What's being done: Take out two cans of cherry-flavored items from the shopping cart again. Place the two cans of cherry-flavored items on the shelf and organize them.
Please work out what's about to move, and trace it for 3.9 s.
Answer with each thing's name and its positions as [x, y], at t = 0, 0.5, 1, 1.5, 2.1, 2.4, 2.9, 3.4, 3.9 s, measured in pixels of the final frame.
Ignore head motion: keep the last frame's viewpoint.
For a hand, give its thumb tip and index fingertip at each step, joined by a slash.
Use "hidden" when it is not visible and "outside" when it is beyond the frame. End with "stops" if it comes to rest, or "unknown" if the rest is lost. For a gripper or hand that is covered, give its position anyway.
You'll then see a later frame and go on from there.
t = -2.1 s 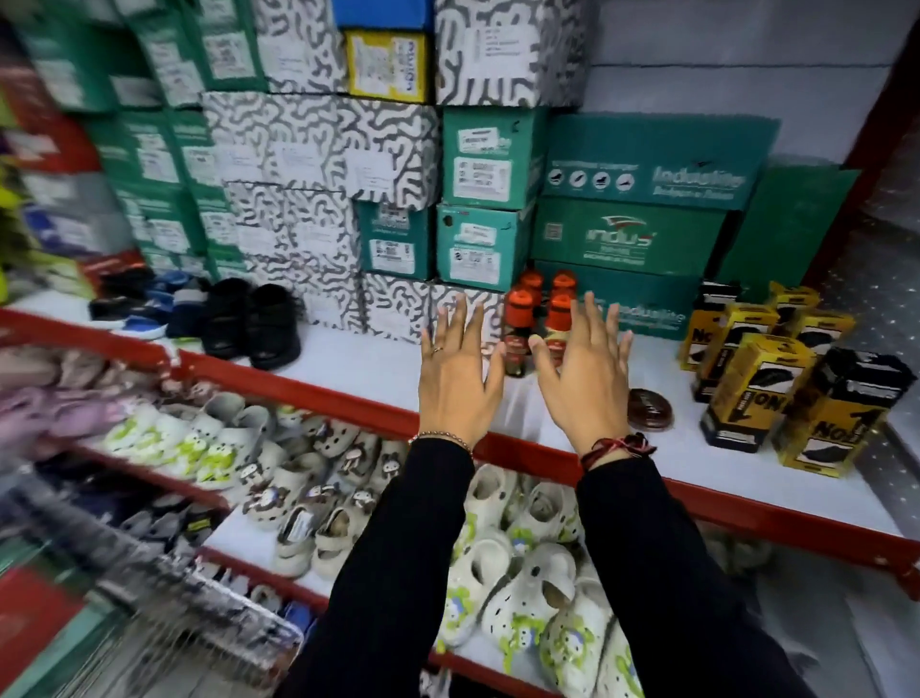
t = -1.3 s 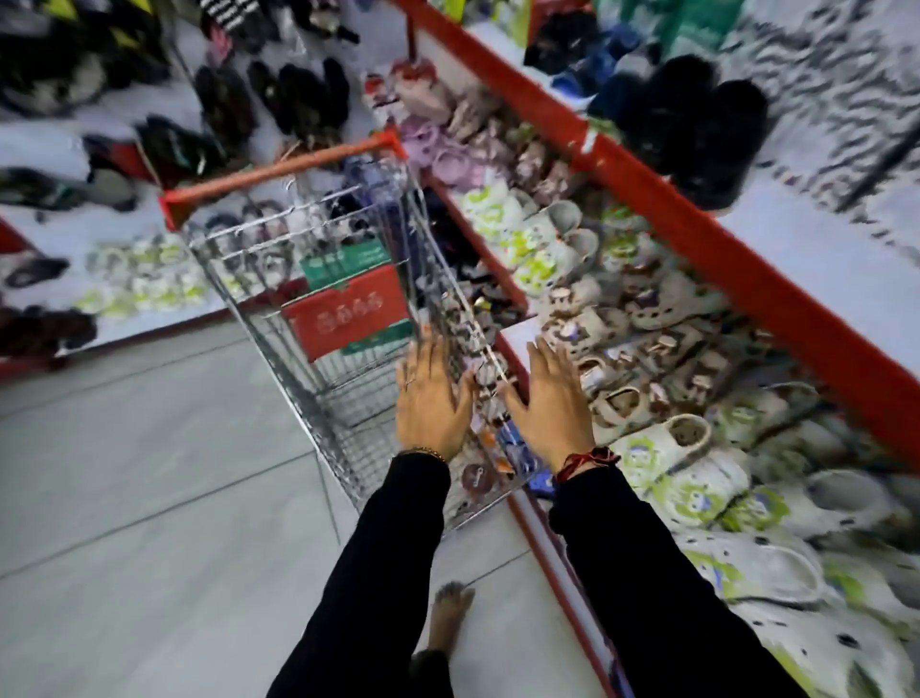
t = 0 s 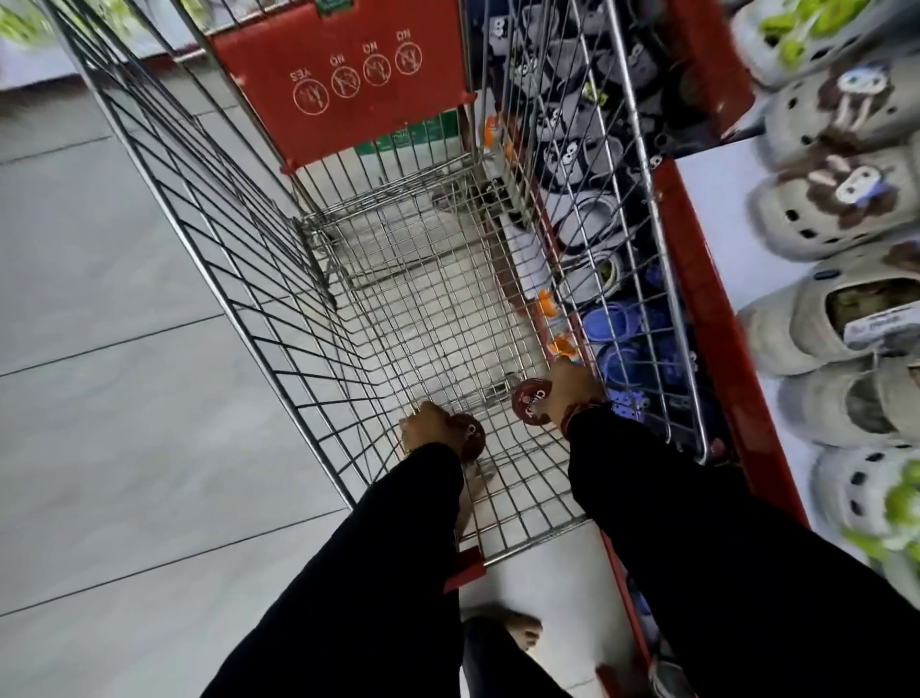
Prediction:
round maroon Cherry tin: [466, 436] [465, 384] [698, 391] hidden hidden hidden hidden hidden hidden
round maroon Cherry tin: [533, 400] [549, 383] outside hidden hidden hidden hidden hidden hidden
left hand: [459, 424]/[438, 422] [453, 398]/[441, 396] [678, 455]/[629, 412] unknown
right hand: [536, 408]/[559, 377] [560, 395]/[577, 376] outside unknown

